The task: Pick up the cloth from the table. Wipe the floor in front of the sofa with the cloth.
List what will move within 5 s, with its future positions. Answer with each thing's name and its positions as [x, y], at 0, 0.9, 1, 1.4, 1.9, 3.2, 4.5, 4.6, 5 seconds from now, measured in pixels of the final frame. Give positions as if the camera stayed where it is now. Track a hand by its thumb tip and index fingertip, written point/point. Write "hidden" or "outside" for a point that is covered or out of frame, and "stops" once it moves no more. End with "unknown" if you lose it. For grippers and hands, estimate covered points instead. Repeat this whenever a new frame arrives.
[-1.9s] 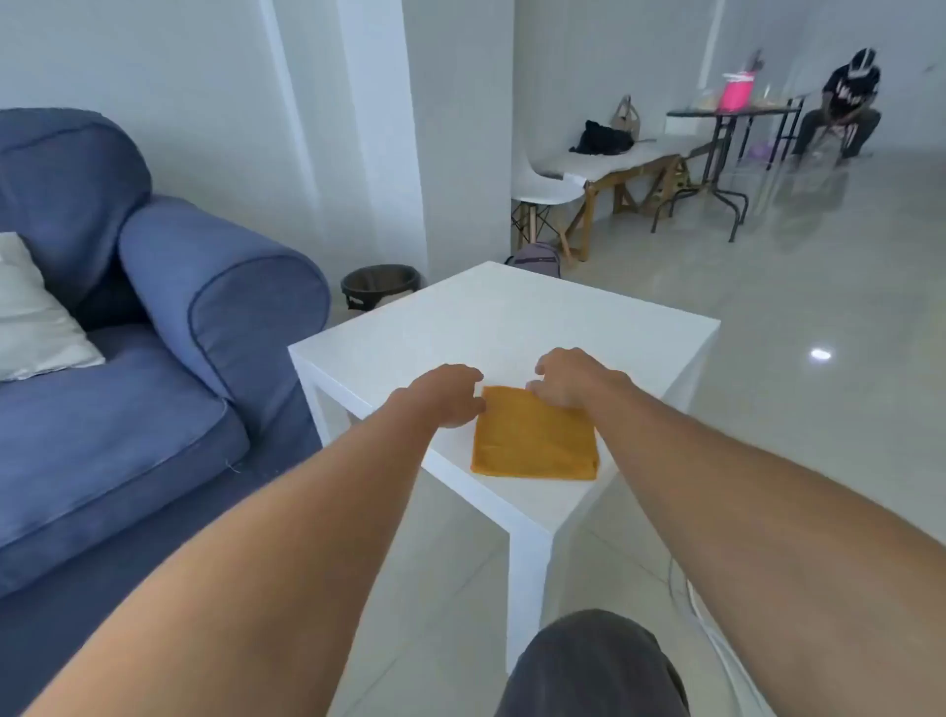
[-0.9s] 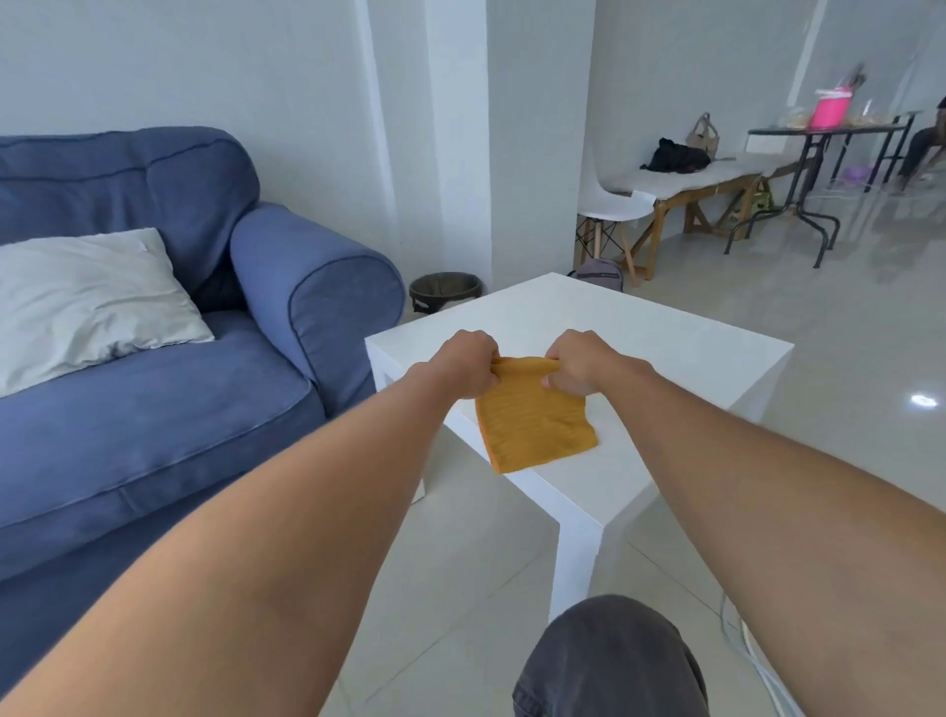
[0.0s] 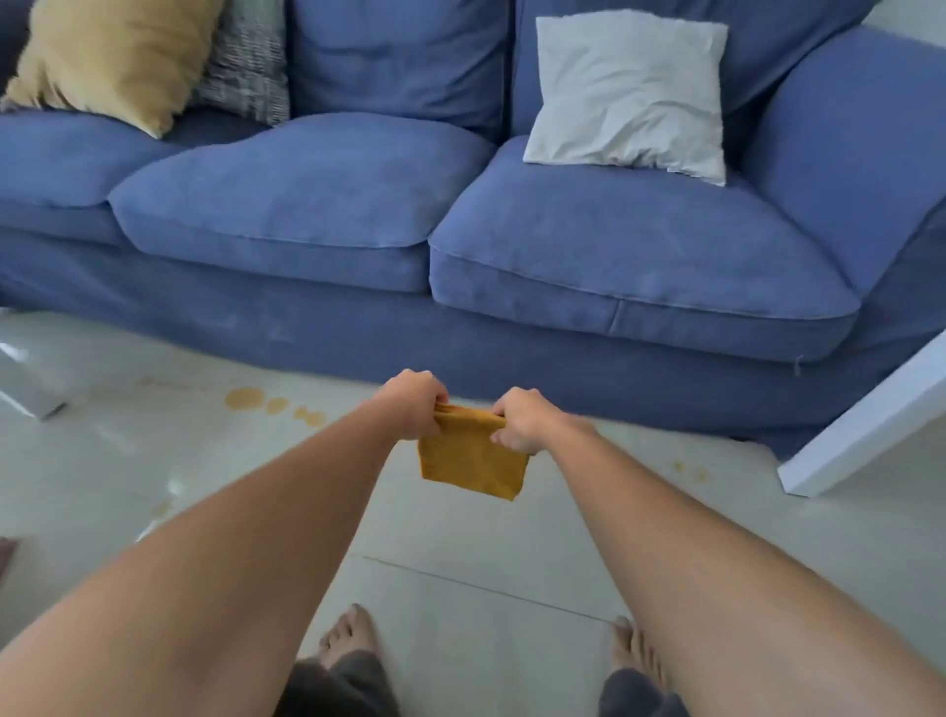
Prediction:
folded yellow cloth: [473, 452] [417, 439] [419, 441] [417, 433] [437, 483] [366, 502] [429, 522] [418, 498] [472, 433]
left hand: [431, 422]/[440, 417] [391, 443]/[393, 418] [416, 432]/[411, 413] [447, 428]/[442, 404] [470, 488]/[470, 457] [405, 500]/[400, 469] [470, 526]/[463, 492] [457, 498]/[447, 468] [508, 431]/[494, 409]
right hand: [496, 438]/[487, 436] [463, 472]/[472, 467] [482, 486]/[493, 476] [488, 497]/[497, 474] [506, 496]/[514, 476] [538, 519]/[549, 498] [614, 547]/[625, 525] stops

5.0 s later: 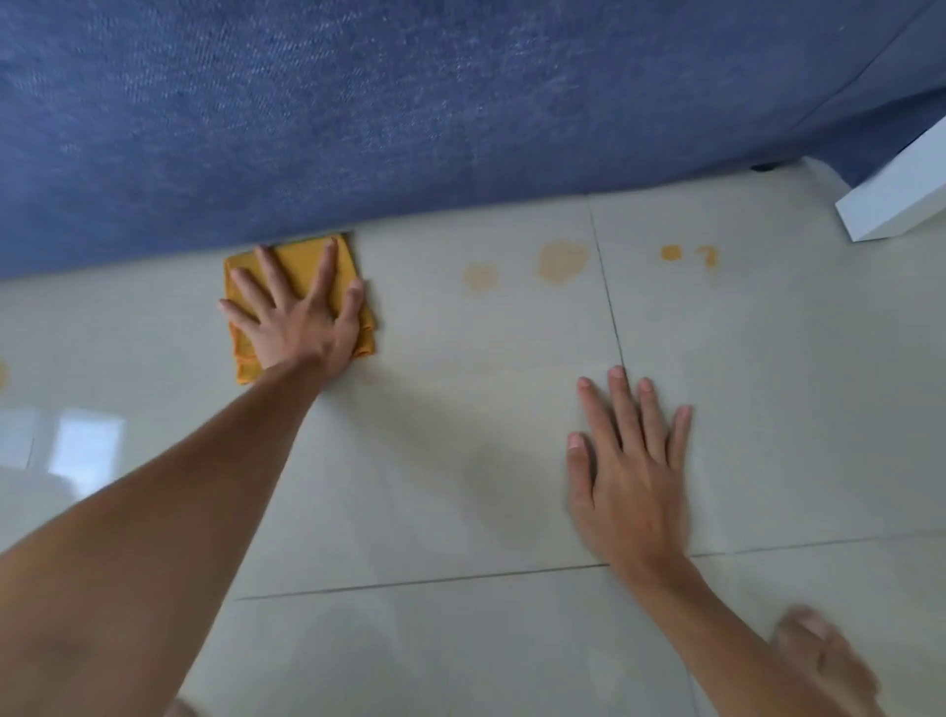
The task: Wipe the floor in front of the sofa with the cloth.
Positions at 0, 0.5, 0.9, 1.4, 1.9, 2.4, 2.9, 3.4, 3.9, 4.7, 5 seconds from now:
folded yellow cloth: [297, 306] [478, 435] [342, 404] [536, 287] [452, 433] [580, 248] [566, 433] [629, 240] [715, 426] [169, 458] [207, 365]
left hand: [358, 283]/[325, 246] [550, 448]/[540, 382] [407, 395]/[384, 341] [600, 293]/[587, 244] [515, 447]/[505, 383] [649, 249]/[628, 201] [628, 467]/[630, 403] [702, 235]/[674, 188] [789, 469]/[798, 400] [234, 439]/[211, 383] [271, 340]/[241, 296]
right hand: [584, 436]/[597, 384] [663, 433]/[669, 391] [667, 439]/[679, 391] [681, 436]/[685, 391] [748, 450]/[761, 402] [749, 448]/[768, 398] [847, 447]/[865, 409] [850, 448]/[874, 408] [829, 421]/[837, 381] [413, 462]/[427, 409] [418, 453]/[432, 403]

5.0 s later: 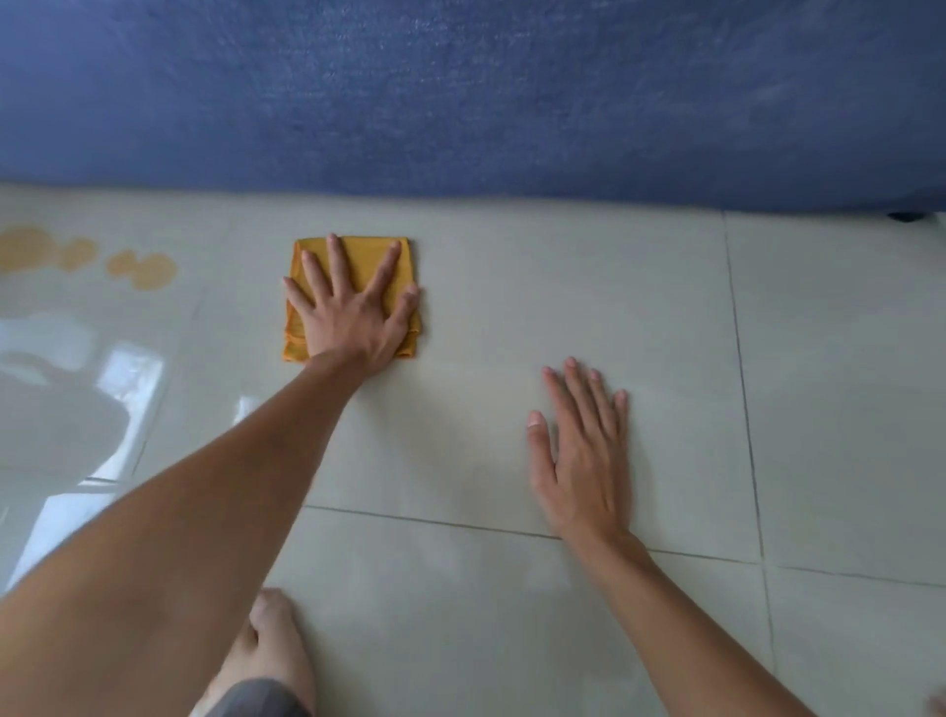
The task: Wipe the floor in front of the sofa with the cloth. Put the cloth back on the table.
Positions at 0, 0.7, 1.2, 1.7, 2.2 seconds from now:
folded yellow cloth: [352, 299] [625, 487] [614, 496] outside hidden
left hand: [414, 287]/[391, 244] [626, 442]/[628, 376] [567, 406]/[592, 400] [794, 375]/[826, 382] unknown
right hand: [541, 413]/[555, 372] [714, 434]/[720, 401] [670, 441]/[671, 421] outside unknown

